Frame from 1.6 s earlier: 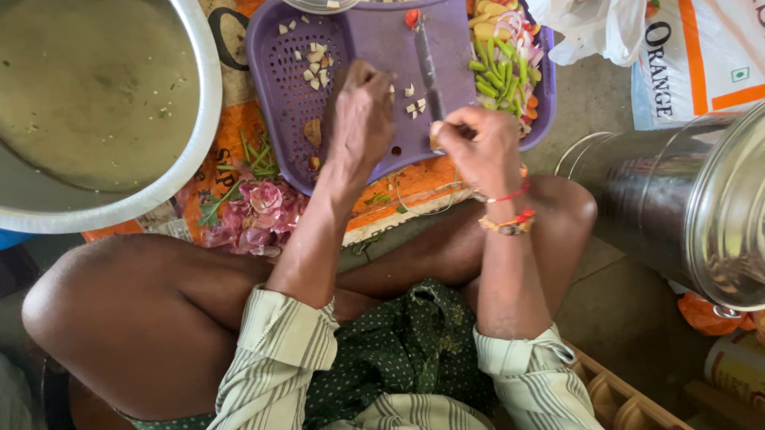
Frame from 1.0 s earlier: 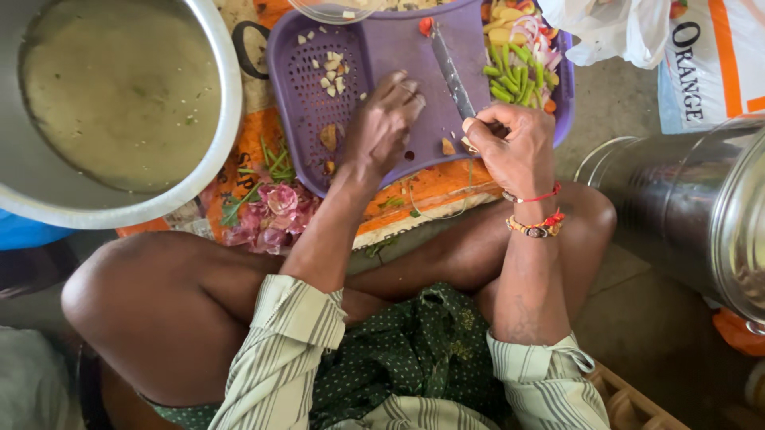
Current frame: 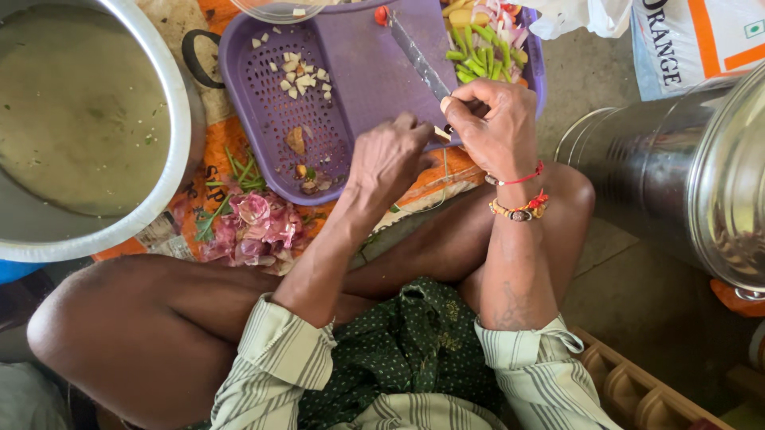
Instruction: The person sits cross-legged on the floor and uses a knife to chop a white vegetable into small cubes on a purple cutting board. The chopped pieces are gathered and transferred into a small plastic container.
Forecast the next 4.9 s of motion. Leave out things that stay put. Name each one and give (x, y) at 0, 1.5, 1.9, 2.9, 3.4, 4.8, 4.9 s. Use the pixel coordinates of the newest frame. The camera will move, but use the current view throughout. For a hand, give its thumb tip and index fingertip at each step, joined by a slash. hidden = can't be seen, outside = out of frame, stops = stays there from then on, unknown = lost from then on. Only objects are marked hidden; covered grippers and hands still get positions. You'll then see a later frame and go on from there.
kitchen knife: (426, 72) (394, 78) stops
left hand: (429, 158)/(420, 139) (372, 108)/(383, 96) (372, 105)/(382, 98) (379, 107)/(384, 100) (381, 110)/(388, 101) (375, 112)/(381, 111) (375, 112)/(381, 113)
right hand: (447, 97)/(452, 101) (400, 128)/(403, 126) (404, 130)/(404, 128) (404, 129)/(408, 127) (410, 133)/(406, 127) (397, 128)/(407, 135) (395, 127)/(397, 127)

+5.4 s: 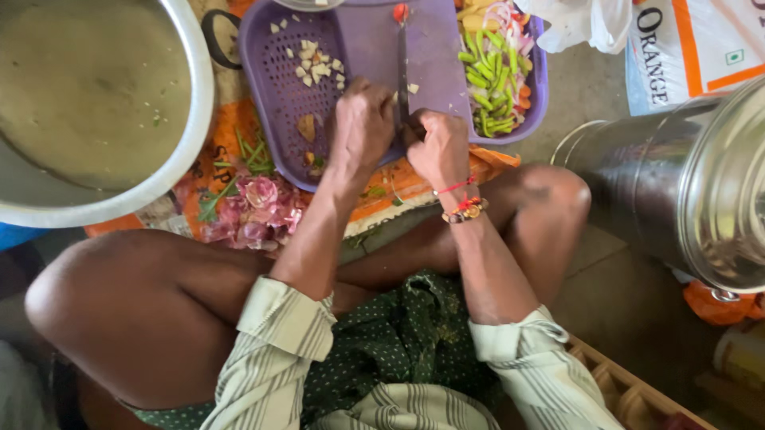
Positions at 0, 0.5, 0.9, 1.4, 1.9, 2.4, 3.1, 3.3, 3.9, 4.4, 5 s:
kitchen knife: (403, 74) (402, 77) (397, 78) (394, 80) (396, 77) (410, 79) (406, 77) (401, 72) (428, 70) (441, 73) (450, 68)
left hand: (386, 103)/(388, 101) (384, 105)/(388, 98) (376, 98)/(390, 92) (375, 98)/(389, 94) (383, 104)/(388, 101) (369, 90)/(377, 91) (378, 92)/(392, 66) (384, 102)/(413, 74) (363, 93)/(391, 57) (405, 117)/(433, 96) (351, 57)/(358, 63)
right hand: (403, 128)/(409, 127) (406, 128)/(407, 126) (402, 130)/(407, 131) (400, 132)/(404, 133) (400, 126)/(401, 125) (418, 125)/(424, 128) (410, 129)/(418, 133) (402, 129)/(409, 133) (448, 108)/(449, 110) (462, 103)/(464, 102) (473, 96)/(473, 96)

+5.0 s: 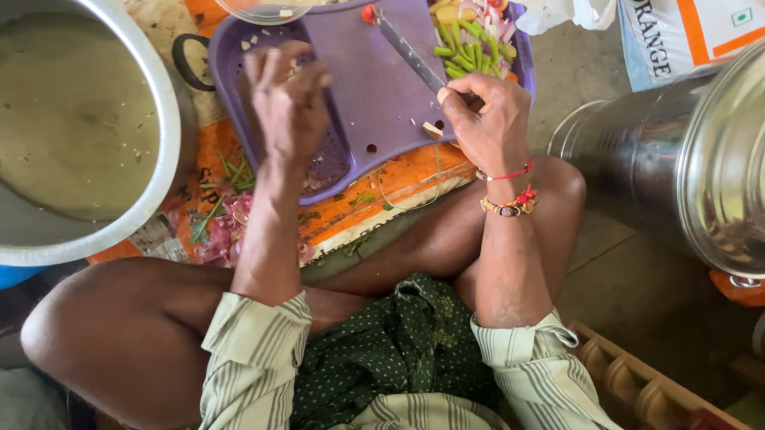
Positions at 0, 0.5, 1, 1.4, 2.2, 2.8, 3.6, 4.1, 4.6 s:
kitchen knife: (418, 66) (413, 67) (384, 80) (376, 83) (376, 81) (369, 81) stops
thin ginger slice: (432, 129) (407, 121) (361, 99) (375, 107) (372, 111) stops
left hand: (318, 65)/(325, 71) (396, 118)/(410, 115) (354, 105)/(361, 89) (360, 110)/(367, 103) (361, 113)/(367, 104) (361, 114)/(371, 107) (361, 116)/(369, 109) (357, 117)/(372, 105) (359, 116)/(367, 110)
right hand: (445, 92)/(446, 92) (441, 94)/(443, 96) (400, 126)/(401, 118) (389, 129)/(391, 124) (393, 126)/(393, 127) (378, 129)/(389, 133) (385, 131)/(399, 135) (388, 131)/(386, 128) (377, 132)/(380, 128)

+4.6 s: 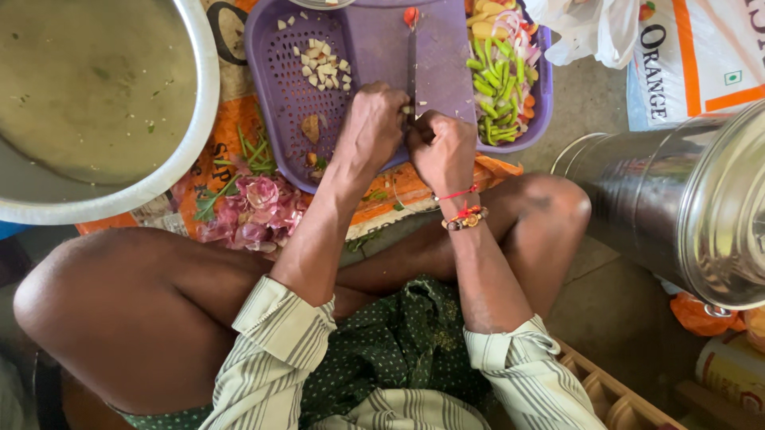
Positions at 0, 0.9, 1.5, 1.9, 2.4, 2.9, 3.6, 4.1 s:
kitchen knife: (411, 78) (411, 80) (415, 79) (415, 81) (411, 78) (418, 79) (427, 63) (421, 78)
left hand: (395, 110)/(404, 105) (395, 109)/(402, 106) (392, 106)/(406, 100) (392, 107)/(406, 99) (391, 110)/(404, 102) (390, 108)/(409, 78) (391, 99)/(434, 58) (390, 86)/(421, 66)
right hand: (412, 128)/(415, 125) (413, 129)/(415, 127) (424, 131)/(425, 130) (416, 128)/(420, 128) (410, 130)/(411, 124) (421, 127)/(427, 125) stops

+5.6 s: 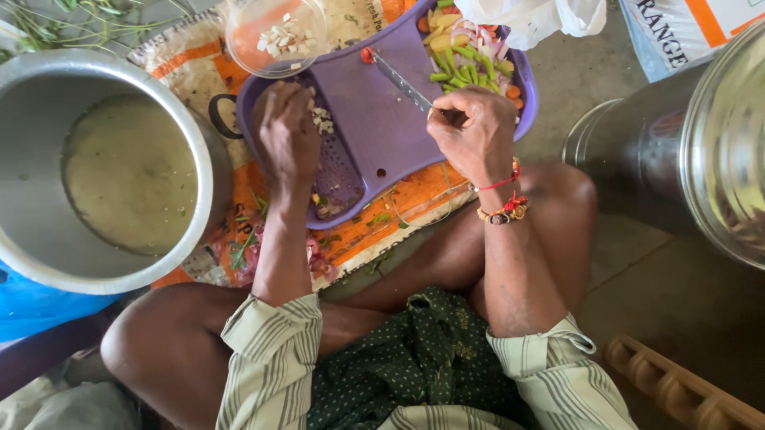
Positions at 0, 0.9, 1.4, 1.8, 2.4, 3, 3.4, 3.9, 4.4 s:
kitchen knife: (410, 91) (408, 96) (394, 99) (390, 103) (397, 104) (393, 105) (387, 107) (391, 104) (395, 107)
left hand: (300, 95)/(307, 90) (393, 131)/(383, 107) (390, 140)/(387, 115) (385, 142)/(390, 119) (378, 135)/(389, 114) (385, 139)/(393, 125) (387, 137)/(390, 130) (384, 140)/(390, 126) (390, 140)/(394, 122)
right hand: (434, 113)/(437, 107) (429, 126)/(431, 122) (415, 141)/(415, 136) (406, 144)/(417, 148) (417, 146)/(417, 142) (410, 146)/(412, 144) (403, 151)/(403, 147) (403, 148)/(411, 151) (407, 149)/(413, 145)

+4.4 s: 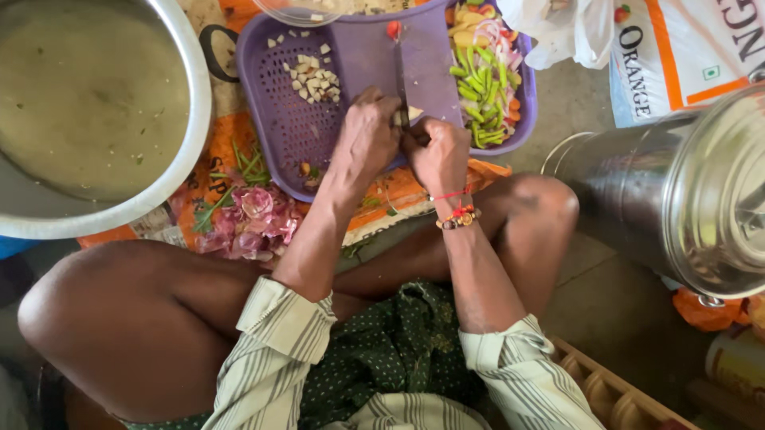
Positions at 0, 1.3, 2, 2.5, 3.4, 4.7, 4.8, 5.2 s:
kitchen knife: (402, 88) (400, 89) (401, 89) (399, 86) (394, 88) (435, 76) (435, 76) (415, 84)
large ginger chunk: (398, 117) (393, 114) (396, 114) (395, 113) (391, 115) (419, 111) (420, 109) (409, 114)
left hand: (391, 121)/(400, 104) (379, 115)/(393, 107) (381, 119)/(394, 110) (377, 119)/(391, 107) (374, 118)/(391, 104) (409, 117)/(413, 93) (412, 119)/(418, 100) (403, 117)/(406, 109)
right hand: (405, 135)/(411, 132) (406, 136)/(410, 135) (405, 135)/(408, 131) (410, 136)/(405, 130) (400, 134)/(401, 131) (455, 109)/(458, 109) (454, 108)/(458, 108) (425, 128)/(428, 129)

